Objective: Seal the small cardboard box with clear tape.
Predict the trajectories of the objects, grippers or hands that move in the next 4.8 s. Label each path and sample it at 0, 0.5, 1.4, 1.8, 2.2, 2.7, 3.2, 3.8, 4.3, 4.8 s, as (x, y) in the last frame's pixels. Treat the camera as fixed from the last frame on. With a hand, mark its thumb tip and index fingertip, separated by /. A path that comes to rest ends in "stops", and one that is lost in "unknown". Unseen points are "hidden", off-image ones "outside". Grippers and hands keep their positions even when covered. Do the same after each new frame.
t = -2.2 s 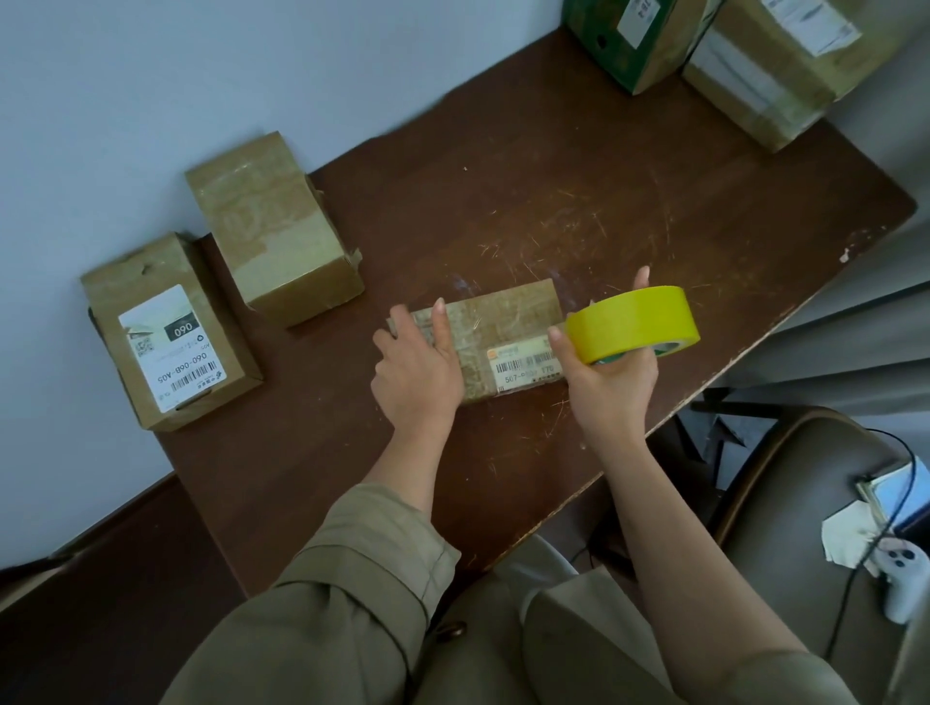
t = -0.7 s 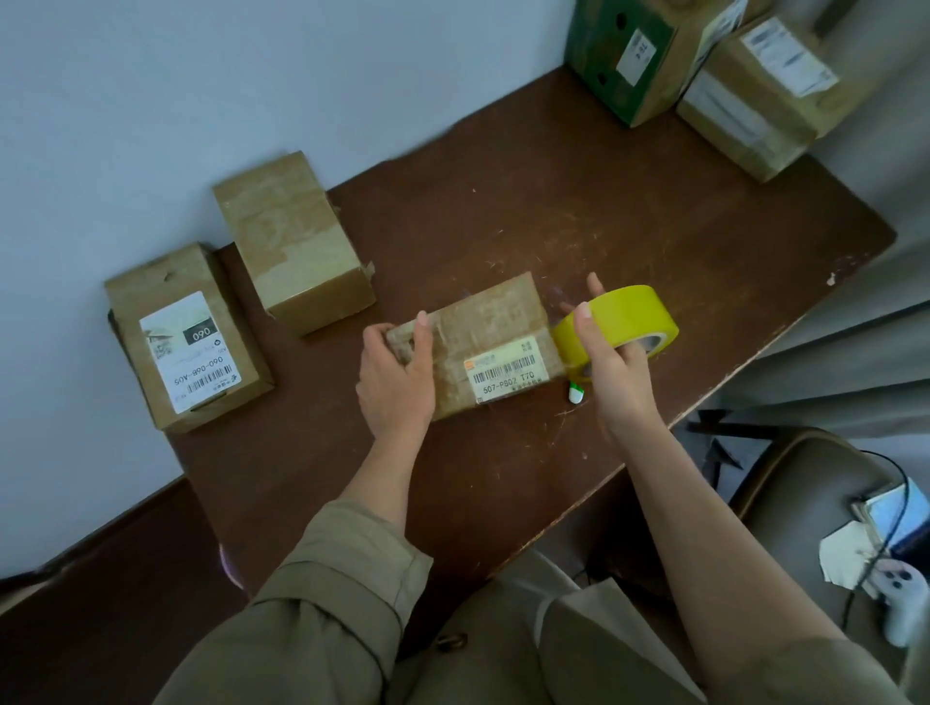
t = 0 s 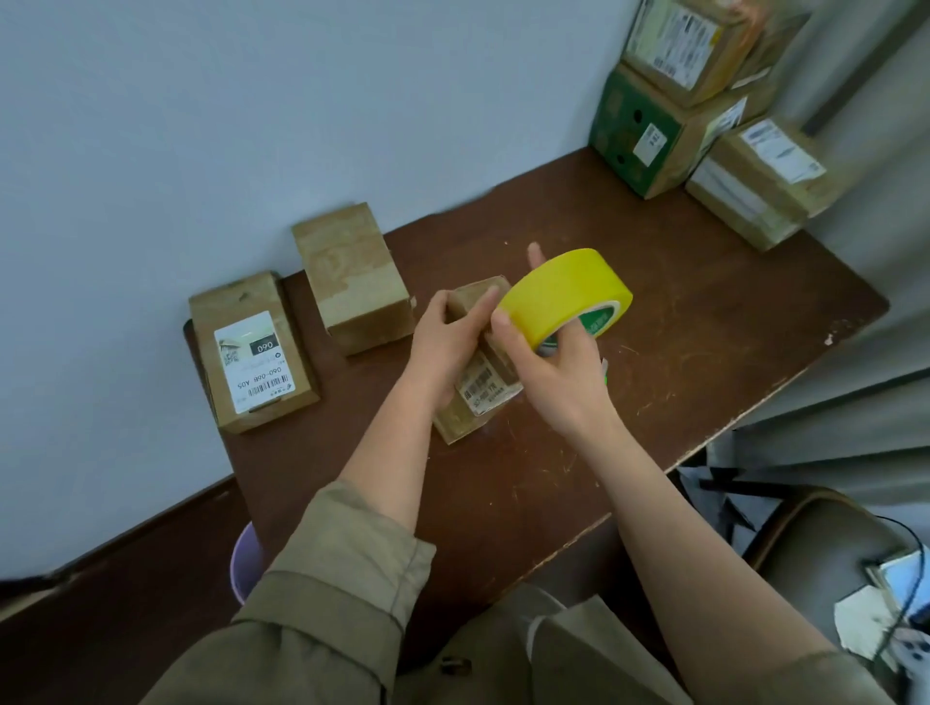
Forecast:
small cardboard box with barcode label: (477, 363) (470, 364) (473, 381) (473, 372) (482, 386) (486, 404) (504, 394) (508, 389) (506, 390) (492, 390)
yellow roll of clear tape: (567, 299) (594, 301) (552, 331) (546, 332) (513, 378) (597, 331) (586, 298) (596, 285) (587, 303) (580, 307)
left hand: (502, 285)/(481, 312) (458, 314)/(456, 310) (493, 307)/(431, 304) (462, 341)/(438, 331) (461, 384)/(454, 379) (456, 405)/(442, 376) (468, 347)/(469, 348) (473, 349)/(467, 346) (475, 352)/(471, 347) (506, 362)/(478, 336)
right hand: (494, 309)/(532, 239) (548, 287)/(561, 289) (496, 339)/(523, 358) (521, 312)/(539, 281) (471, 386)/(480, 391) (552, 325)/(568, 310) (546, 302)/(558, 302) (550, 297)/(561, 308) (541, 311)/(564, 331) (534, 324)/(570, 337)

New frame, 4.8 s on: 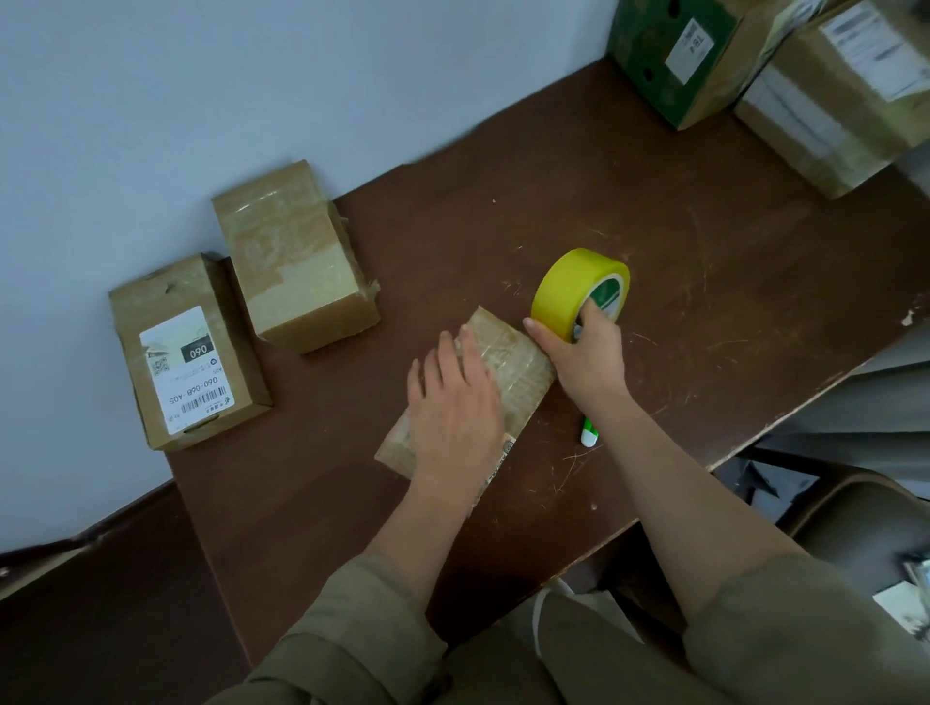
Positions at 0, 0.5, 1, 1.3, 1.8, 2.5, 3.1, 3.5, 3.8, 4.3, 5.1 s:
small cardboard box with barcode label: (468, 404) (463, 401) (452, 380) (474, 336) (489, 352) (472, 367) (455, 382) (455, 389) (441, 391) (458, 363) (476, 373)
yellow roll of clear tape: (581, 295) (586, 297) (587, 308) (598, 223) (621, 248) (604, 261) (564, 327) (549, 327) (548, 345) (513, 338) (503, 358)
left hand: (484, 370)/(452, 334) (520, 326)/(457, 341) (497, 286)/(473, 311) (494, 235)/(470, 244) (473, 289)/(468, 273) (450, 319)/(439, 291) (428, 349)/(419, 316) (407, 362)/(419, 337) (450, 299)/(430, 319) (400, 344)/(401, 327) (447, 404)/(416, 347)
right hand: (522, 316)/(567, 334) (530, 316)/(572, 336) (564, 300)/(555, 303) (543, 222)/(598, 134) (580, 204)/(586, 269) (538, 241)/(567, 293) (507, 294)/(548, 337) (478, 324)/(468, 325) (499, 334)/(489, 393) (476, 310)/(470, 283) (448, 392)/(459, 345)

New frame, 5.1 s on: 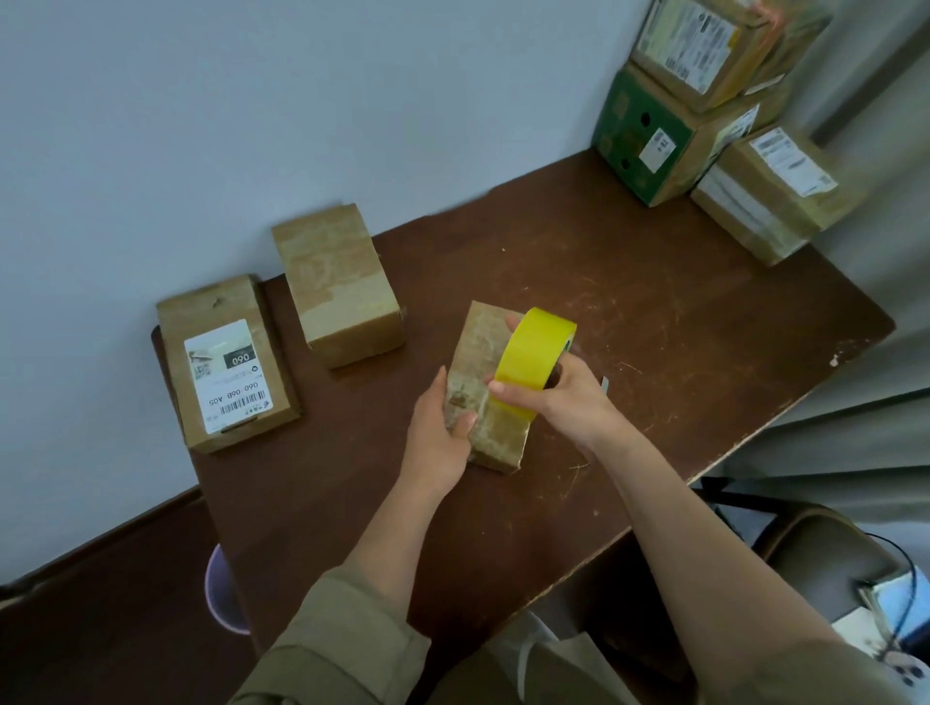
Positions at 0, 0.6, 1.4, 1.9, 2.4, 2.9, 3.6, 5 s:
small cardboard box with barcode label: (491, 390) (506, 365) stops
yellow roll of clear tape: (533, 360) (536, 328) (534, 325) (554, 327) (535, 323) (540, 325) (537, 324) (515, 323)
green utility knife: (604, 387) (604, 387) (620, 419) (595, 462) (627, 432) (571, 449) (565, 442) hidden
left hand: (470, 411)/(442, 362) (544, 380)/(526, 379) (544, 378)/(514, 376) (563, 384)/(523, 377) (550, 381)/(517, 377) (543, 377)/(514, 374) (552, 377)/(517, 373) (485, 367)/(481, 366)
right hand: (486, 389)/(497, 350) (516, 375)/(515, 338) (605, 406)/(607, 410) (578, 447)/(565, 441) (622, 432)/(609, 419) (563, 435)/(547, 435) (562, 431)/(546, 431) (496, 314)/(490, 309)

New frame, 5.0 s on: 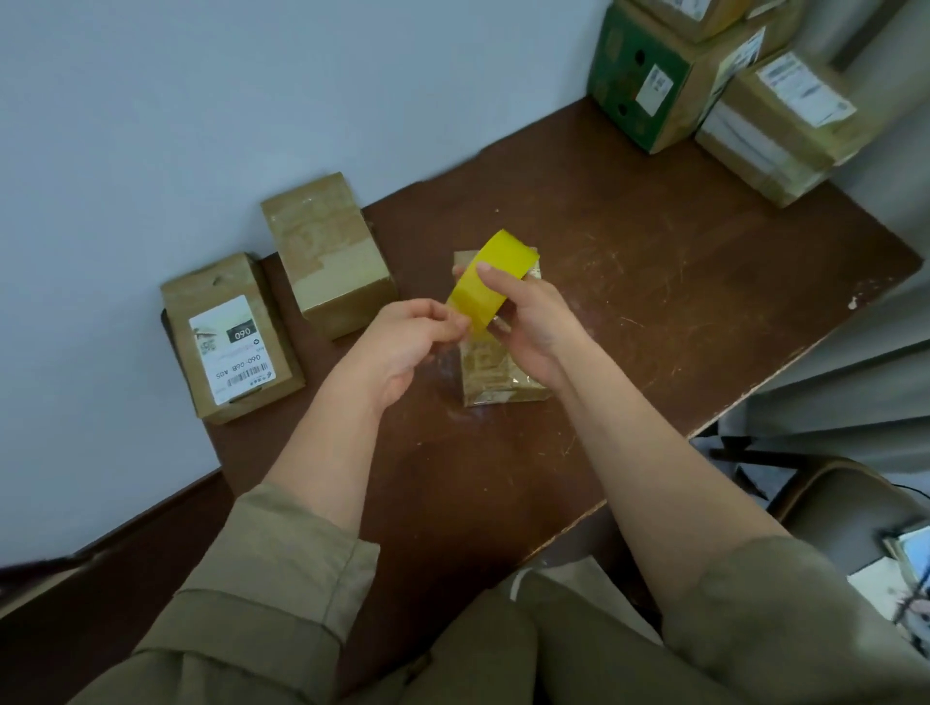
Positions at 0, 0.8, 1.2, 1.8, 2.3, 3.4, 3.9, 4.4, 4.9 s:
yellow roll of clear tape: (491, 279) (375, 403) (375, 416) (379, 436) stops
left hand: (466, 327)/(460, 325) (365, 464)/(367, 487) (374, 472)/(350, 507) (473, 395)/(475, 370) (517, 374)/(515, 365) (512, 372)/(517, 373) (521, 380)/(521, 380) (519, 374)/(495, 346) (463, 322)/(462, 325)
right hand: (472, 271)/(468, 267) (382, 460)/(371, 437) (397, 476)/(376, 448) (560, 400)/(549, 365) (528, 393)/(530, 359) (535, 377)/(534, 380) (530, 383)/(535, 375) (534, 376)/(564, 343) (512, 308)/(551, 282)

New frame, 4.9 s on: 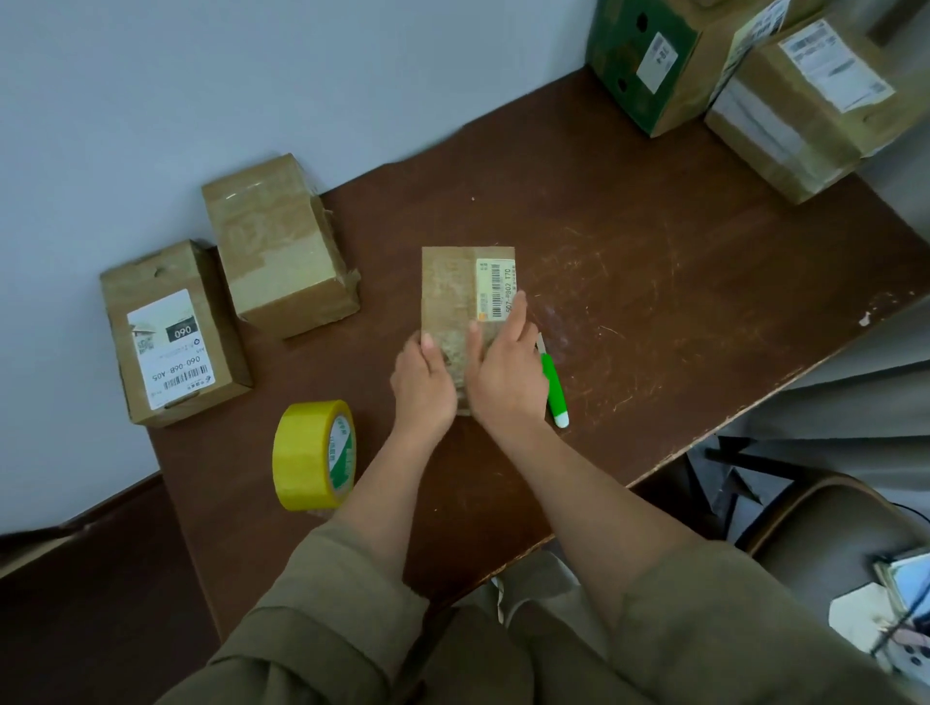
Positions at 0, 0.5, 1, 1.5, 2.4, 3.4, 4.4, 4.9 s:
yellow roll of clear tape: (314, 455) (314, 455) (314, 455) (314, 455) (314, 455) (322, 455) (342, 327) (507, 197)
green utility knife: (554, 385) (553, 381) (551, 377) (550, 373) (568, 369) stops
left hand: (420, 331)/(424, 330) (430, 335)/(432, 331) (433, 335)/(443, 334) (398, 341)/(422, 353) (281, 358)/(311, 331) (333, 506)/(312, 486) (316, 407)/(311, 417) (395, 303)/(386, 322)
right hand: (472, 319)/(521, 289) (525, 290)/(517, 322) (516, 266)/(514, 249) (539, 398)/(559, 370) (494, 332)/(519, 308) (270, 498)/(285, 491) (257, 347)/(270, 284) (459, 206)/(457, 198)

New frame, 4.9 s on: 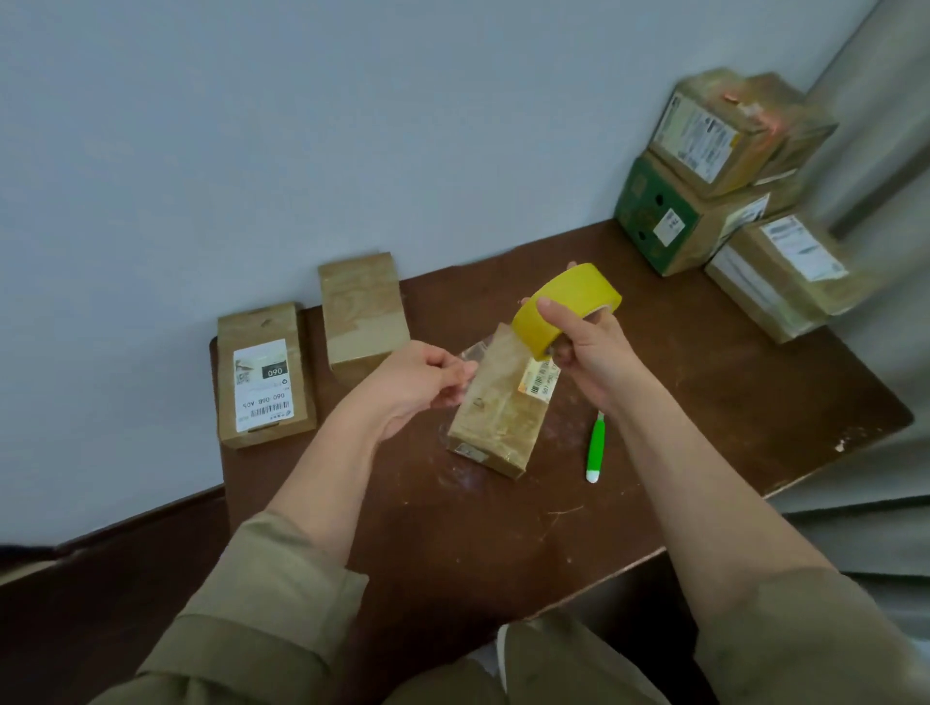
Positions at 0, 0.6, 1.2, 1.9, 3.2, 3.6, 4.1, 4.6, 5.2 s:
yellow roll of clear tape: (567, 308) (529, 320) (529, 321) (526, 320) (537, 324) (577, 304) (563, 318) stops
left hand: (473, 370)/(466, 383) (472, 396)/(453, 386) (481, 408)/(456, 389) (477, 395)/(455, 388) (421, 383)/(426, 385) (415, 417)/(422, 420) (411, 427)/(412, 422) (415, 435)/(414, 430) (417, 438)/(419, 435)
right hand: (533, 309)/(529, 303) (488, 349)/(541, 277) (491, 339)/(544, 285) (488, 340)/(539, 286) (506, 312)/(554, 272) (523, 325)/(584, 265) (512, 331)/(561, 273) (510, 335)/(558, 279) (508, 335)/(553, 280)

